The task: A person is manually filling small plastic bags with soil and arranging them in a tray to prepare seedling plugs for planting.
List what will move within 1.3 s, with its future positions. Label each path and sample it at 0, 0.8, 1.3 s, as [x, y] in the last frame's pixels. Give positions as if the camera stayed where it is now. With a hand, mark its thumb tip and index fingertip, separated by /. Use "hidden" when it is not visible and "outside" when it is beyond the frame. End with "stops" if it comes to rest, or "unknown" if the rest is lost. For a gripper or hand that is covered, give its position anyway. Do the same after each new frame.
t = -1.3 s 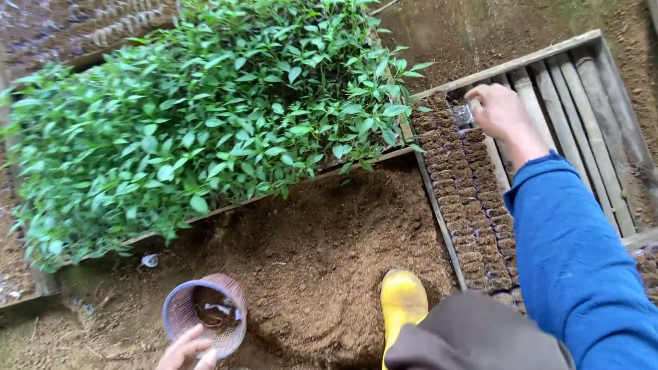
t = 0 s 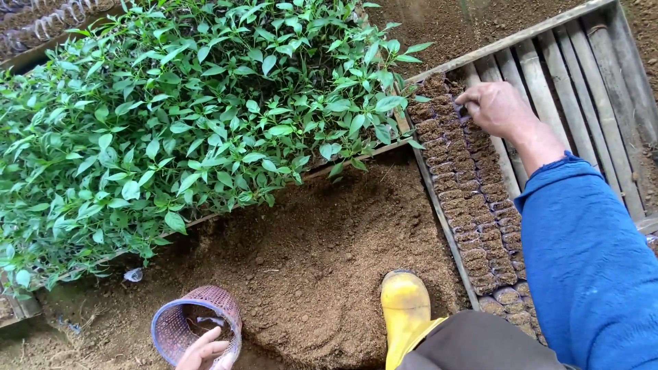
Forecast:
right hand: [466, 105]/[455, 102] [461, 92]/[460, 75] [461, 88]/[457, 92]

